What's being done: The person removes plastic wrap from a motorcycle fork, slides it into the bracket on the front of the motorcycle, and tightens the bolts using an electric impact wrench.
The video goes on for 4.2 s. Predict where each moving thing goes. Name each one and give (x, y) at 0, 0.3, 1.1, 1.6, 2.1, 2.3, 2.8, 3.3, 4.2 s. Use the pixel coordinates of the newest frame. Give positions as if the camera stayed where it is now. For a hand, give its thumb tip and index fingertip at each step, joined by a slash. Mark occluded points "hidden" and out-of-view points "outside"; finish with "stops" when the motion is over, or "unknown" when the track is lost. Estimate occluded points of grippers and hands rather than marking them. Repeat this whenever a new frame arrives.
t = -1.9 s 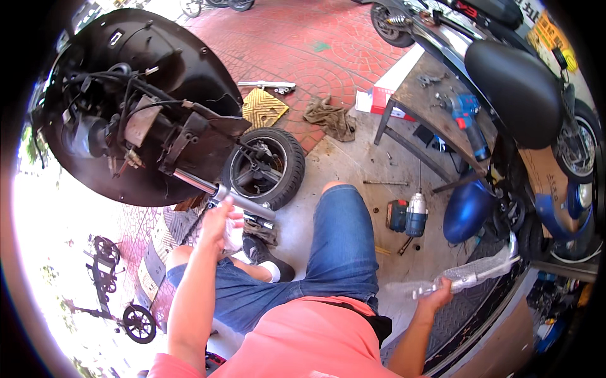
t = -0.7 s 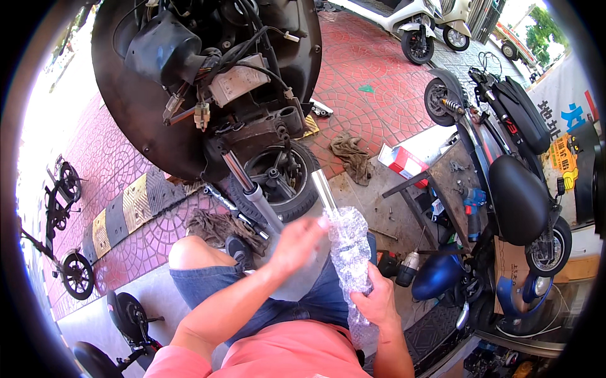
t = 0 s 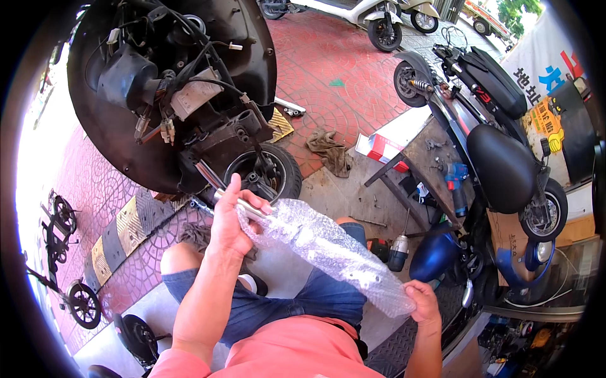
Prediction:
silver fork leg with brake mount: (308, 239) (314, 238) (304, 234) (308, 244) (309, 251) stops
long bubble wrap sleeve: (336, 253) (351, 252) (423, 258) (440, 253) (332, 285) (334, 286) stops
crumpled bubble wrap piece: (252, 227) (267, 239) (271, 255) (252, 252) (271, 253) (277, 255) stops
left hand: (233, 175)/(253, 204) (243, 187)/(266, 212) (211, 205)/(236, 225) (207, 206)/(229, 227) (269, 215)/(277, 224) (281, 221)/(286, 227) (280, 227)/(285, 229) (280, 228)/(286, 231) (279, 223)/(282, 228)
right hand: (404, 290)/(398, 287) (420, 279)/(416, 277) (468, 270)/(469, 264) (450, 261)/(445, 259) (367, 273)/(360, 275) (367, 273)/(360, 274) (369, 274)/(362, 274) (373, 273)/(362, 275) (380, 267)/(364, 271)

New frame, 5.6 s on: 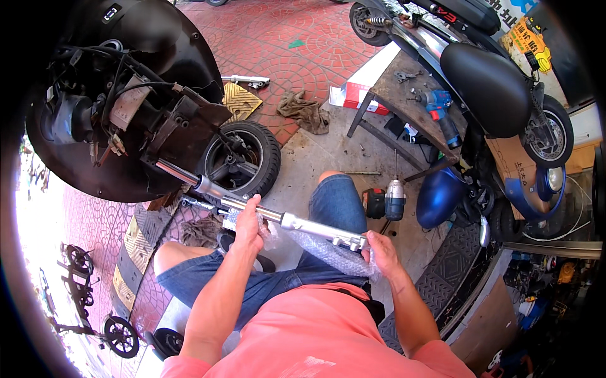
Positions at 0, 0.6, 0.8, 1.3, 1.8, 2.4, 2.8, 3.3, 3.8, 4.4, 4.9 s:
silver fork leg with brake mount: (295, 223) (301, 221) (299, 221) (289, 220) (282, 221) (288, 220) (287, 217) (289, 219) (283, 216) (276, 212) (272, 213)
long bubble wrap sleeve: (333, 256) (338, 254) (337, 253) (344, 251) (343, 255) (337, 248) (341, 244) (341, 250) (341, 250) (383, 227) (364, 221)
crumpled bubble wrap piece: (265, 232) (270, 234) (273, 234) (290, 245) (287, 244) (284, 242) (282, 244) (284, 246) (282, 239) stops
left hand: (258, 195)/(259, 207) (262, 194)/(267, 207) (267, 199)/(274, 209) (270, 208)/(284, 209) (266, 208)/(276, 209) (274, 202)/(288, 210) (275, 201)/(287, 214) (276, 202)/(284, 214) (273, 199)/(280, 211) (261, 196)/(271, 205) (257, 196)/(268, 207)
right hand: (371, 233)/(358, 244) (371, 233)/(362, 242) (373, 232)/(363, 242) (372, 220)/(361, 226) (359, 224)/(349, 228) (359, 236)/(360, 223) (362, 234)/(363, 213) (353, 246)/(354, 224) (365, 249)/(370, 233) (395, 242)/(392, 234) (371, 248)/(373, 227)

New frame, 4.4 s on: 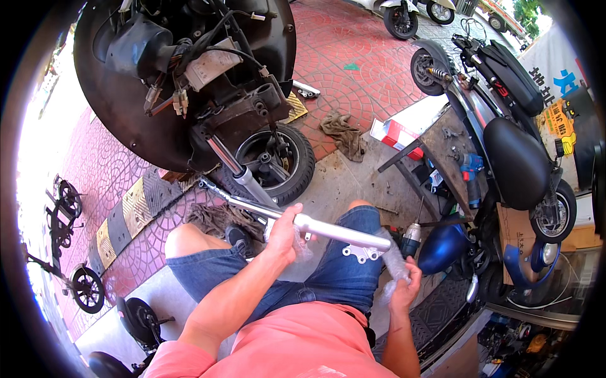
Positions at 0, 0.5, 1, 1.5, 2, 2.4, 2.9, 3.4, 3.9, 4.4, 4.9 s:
silver fork leg with brake mount: (308, 224) (304, 224) (307, 223) (307, 230) (315, 219) (308, 225) (305, 196) (302, 171) (303, 164) (308, 157) (303, 160)
long bubble wrap sleeve: (394, 263) (380, 254) (386, 274) (489, 248) (479, 226) (479, 226) (479, 226) (479, 226) hidden hidden hidden
crumpled bubble wrap piece: (299, 248) (301, 249) (296, 247) (297, 248) (295, 242) (467, 242) (456, 239) (456, 239) (456, 239) (456, 239) hidden
left hand: (298, 205)/(304, 216) (295, 204)/(301, 218) (295, 202)/(300, 216) (296, 210)/(307, 221) (288, 201)/(302, 211) (297, 208)/(311, 216) (323, 196)/(326, 204) (315, 156)/(313, 166) (313, 137)/(308, 147) (320, 131)/(318, 147) (317, 131)/(313, 148)
right hand: (402, 279)/(402, 272) (381, 280)/(388, 261) (381, 286)/(384, 280) (487, 269)/(497, 272) (308, 258)/(300, 251) (489, 266)/(491, 270) (335, 249)/(343, 235) (303, 220)/(312, 217) (304, 203)/(315, 190) (329, 222)/(337, 211) (332, 220)/(338, 212)

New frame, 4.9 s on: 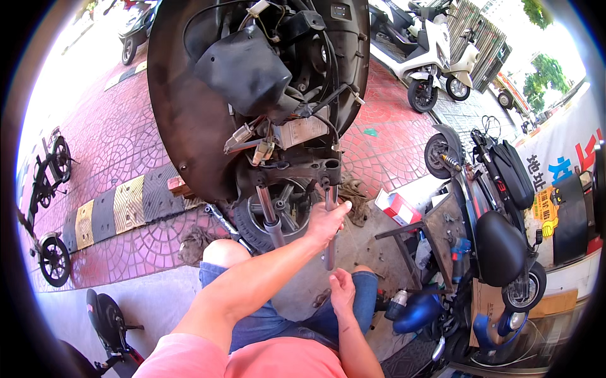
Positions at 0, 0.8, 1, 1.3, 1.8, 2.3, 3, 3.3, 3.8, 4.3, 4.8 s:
left hand: (349, 203)/(341, 216) (348, 194)/(338, 208) (350, 197)/(338, 209) (347, 192)/(340, 205) (305, 215)/(312, 219) (284, 204)/(281, 212) (283, 205)/(284, 213) (283, 204)/(282, 211) (285, 206)/(284, 211) (284, 204)/(284, 208) (283, 208)/(264, 211)
right hand: (332, 277)/(338, 270) (334, 280)/(337, 275) (338, 280)/(340, 275) (334, 257)/(345, 243) (322, 201)/(326, 205) (318, 191)/(321, 194) (318, 195)/(319, 198) (316, 201)/(321, 209) (317, 198)/(324, 197) (314, 197)/(321, 204) (313, 188)/(317, 199)

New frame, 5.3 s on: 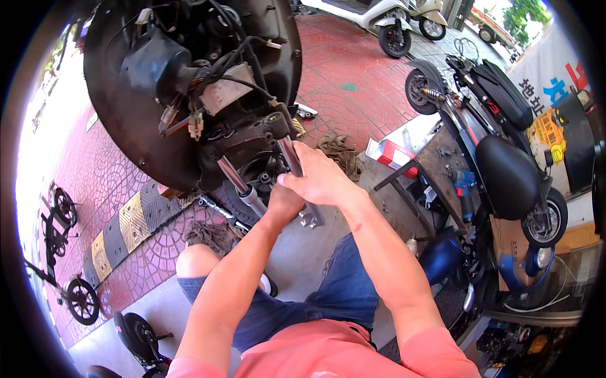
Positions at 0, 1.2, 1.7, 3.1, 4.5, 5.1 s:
silver fork leg with brake mount: (303, 184) (301, 183) (308, 183) (321, 182) (315, 184) (315, 180)
cordless impact wrench: (412, 249) (414, 256) (393, 234) (305, 210) (294, 211) (275, 214)
left hand: (314, 185)/(307, 178) (312, 180)/(309, 180) (318, 179)/(316, 179) (330, 177)/(325, 182) (324, 175)/(318, 180) (325, 169)/(325, 174)
right hand: (285, 176)/(296, 151) (399, 254)/(406, 249) (379, 240)/(386, 225) (332, 238)/(340, 209) (324, 233)/(330, 211) (302, 238)/(309, 216)

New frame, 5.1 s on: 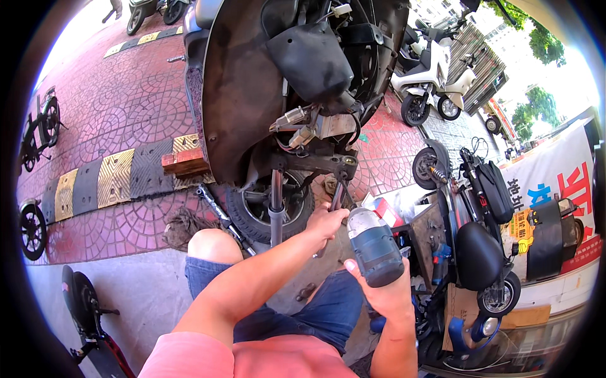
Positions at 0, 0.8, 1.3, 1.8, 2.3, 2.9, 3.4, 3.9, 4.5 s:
cordless impact wrench: (375, 249) (391, 264) (399, 258) (393, 271) (396, 282) (394, 281) (394, 273) (396, 272) (402, 237)
left hand: (346, 211)/(340, 214) (348, 216)/(339, 215) (350, 217)/(341, 219) (350, 218)/(343, 223) (350, 220)/(346, 221) (351, 222)/(339, 227) (349, 223)/(345, 220) (350, 222)/(342, 226) (347, 213)/(333, 209)
right hand: (349, 268)/(358, 252) (362, 271)/(370, 260) (370, 271)/(379, 259) (364, 273)/(373, 259) (359, 278)/(378, 263) (360, 278)/(369, 267) (360, 273)/(370, 259) (360, 275)/(375, 256) (376, 244)/(376, 235)

